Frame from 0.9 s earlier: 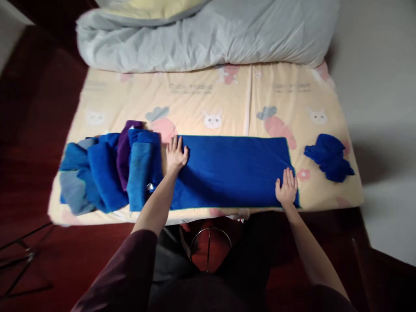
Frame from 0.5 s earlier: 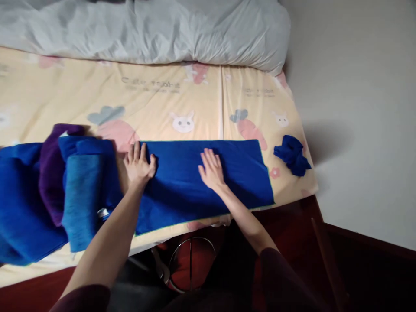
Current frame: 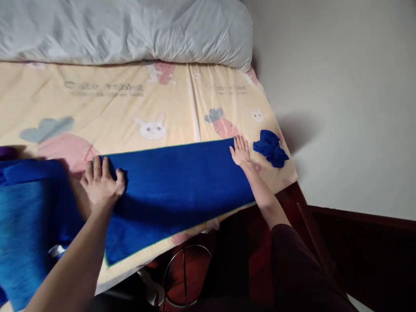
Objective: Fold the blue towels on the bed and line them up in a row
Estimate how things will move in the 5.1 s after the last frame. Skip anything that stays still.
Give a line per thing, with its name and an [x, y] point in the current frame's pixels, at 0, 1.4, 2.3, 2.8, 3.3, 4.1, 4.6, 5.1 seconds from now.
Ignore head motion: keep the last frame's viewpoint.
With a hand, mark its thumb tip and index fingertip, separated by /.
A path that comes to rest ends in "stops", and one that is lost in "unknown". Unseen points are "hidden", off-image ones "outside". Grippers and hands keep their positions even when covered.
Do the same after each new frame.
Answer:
blue towel with green trim: [182, 189] [182, 189] [182, 189] [182, 189] [192, 182] stops
left hand: [120, 170]/[107, 154] [133, 231]/[126, 212] [128, 271]/[125, 256] [126, 283]/[132, 262] [135, 257]/[134, 252] [186, 145]/[187, 140] [188, 141]/[186, 139] [184, 136]/[186, 133]
right hand: [230, 147]/[235, 138] [238, 178]/[240, 165] [230, 253]/[225, 239] [208, 241]/[207, 233] [202, 222]/[200, 222] [201, 219]/[198, 217] [198, 225]/[197, 216] [205, 226]/[201, 223]

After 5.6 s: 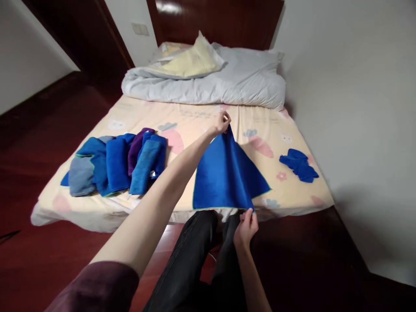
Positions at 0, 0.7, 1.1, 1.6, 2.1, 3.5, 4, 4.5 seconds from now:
blue towel with green trim: [229, 172] [240, 157] [222, 181] [205, 192] [208, 195] [207, 173] [206, 178] [208, 183]
left hand: [231, 122]/[231, 120] [146, 27]/[142, 32] [93, 64]/[94, 60] [73, 123]/[87, 106] [136, 143]/[137, 136] [170, 187]/[170, 185] [169, 197]/[167, 195] [177, 189]/[173, 188]
right hand: [251, 209]/[245, 217] [407, 173]/[386, 167] outside [371, 206]/[382, 198] [294, 176]/[303, 174] [240, 197]/[249, 198] [239, 206]/[248, 204] unknown

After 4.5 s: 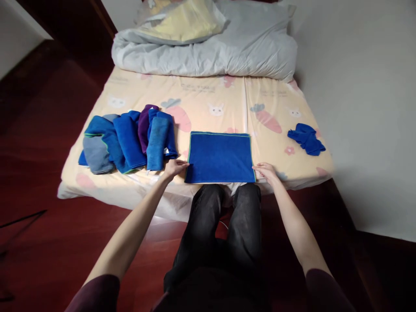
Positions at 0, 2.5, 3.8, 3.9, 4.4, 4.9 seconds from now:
blue towel with green trim: [220, 159] [219, 158] [217, 147] stops

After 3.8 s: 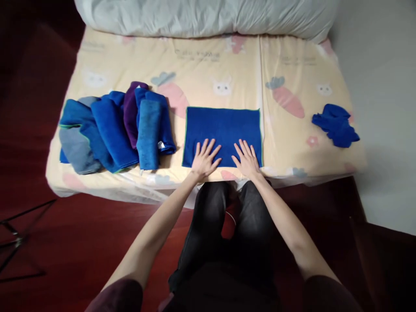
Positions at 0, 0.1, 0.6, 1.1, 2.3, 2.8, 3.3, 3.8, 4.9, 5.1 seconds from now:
blue towel with green trim: [223, 137] [223, 137] [223, 137] [223, 137] [224, 142] [223, 142] [222, 144] [220, 146] stops
left hand: [220, 159]/[220, 145] [209, 161]/[206, 147] [189, 176]/[187, 167] [185, 169]/[182, 161] [186, 176]/[193, 170] [185, 168]/[188, 163] [184, 166]/[186, 162] [180, 167]/[179, 171] [180, 168]/[177, 168] [180, 168]/[176, 168]
right hand: [235, 155]/[236, 142] [244, 158]/[247, 146] [266, 172]/[263, 168] [262, 168]/[262, 166] [263, 171]/[261, 167] [263, 166]/[259, 161] [264, 170]/[262, 166] [261, 165]/[264, 167] unknown

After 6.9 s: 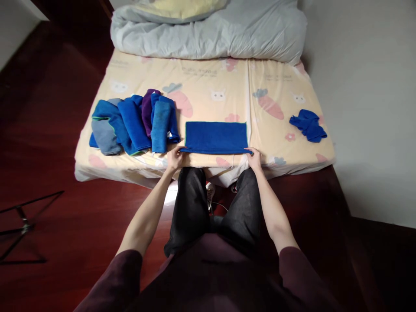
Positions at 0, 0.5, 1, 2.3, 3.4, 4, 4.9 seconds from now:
blue towel with green trim: [216, 139] [215, 145] [215, 146] [215, 146] [214, 150] stops
left hand: [184, 151]/[186, 148] [181, 152]/[180, 150] [181, 153]/[179, 151] [184, 162]/[190, 152] [180, 155]/[180, 154] [181, 155]/[181, 154] [190, 162]/[191, 153]
right hand: [248, 153]/[244, 149] [246, 152]/[247, 155] [246, 153]/[248, 157] [244, 160]/[240, 153] [247, 151]/[250, 157] [246, 152]/[248, 158] [242, 157]/[240, 153]

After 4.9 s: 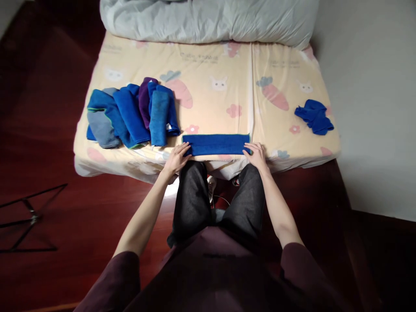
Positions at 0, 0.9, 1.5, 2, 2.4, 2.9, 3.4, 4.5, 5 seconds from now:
blue towel with green trim: [216, 145] [216, 143] [215, 148] [215, 149] [212, 148] [210, 143] [192, 100] [142, 89] [141, 88]
left hand: [191, 156]/[192, 146] [183, 151]/[186, 146] [182, 145]/[180, 144] [181, 147]/[178, 145] [199, 159]/[200, 159] [198, 134]/[196, 138] [183, 85]/[180, 85] [148, 89]/[145, 84] [148, 88]/[142, 82]
right hand: [244, 150]/[243, 146] [251, 149]/[247, 143] [250, 144]/[249, 148] [249, 145]/[249, 148] [235, 148]/[232, 142] [231, 152]/[228, 142] [195, 137]/[198, 125] [151, 127]/[154, 118] [150, 126]/[154, 118]

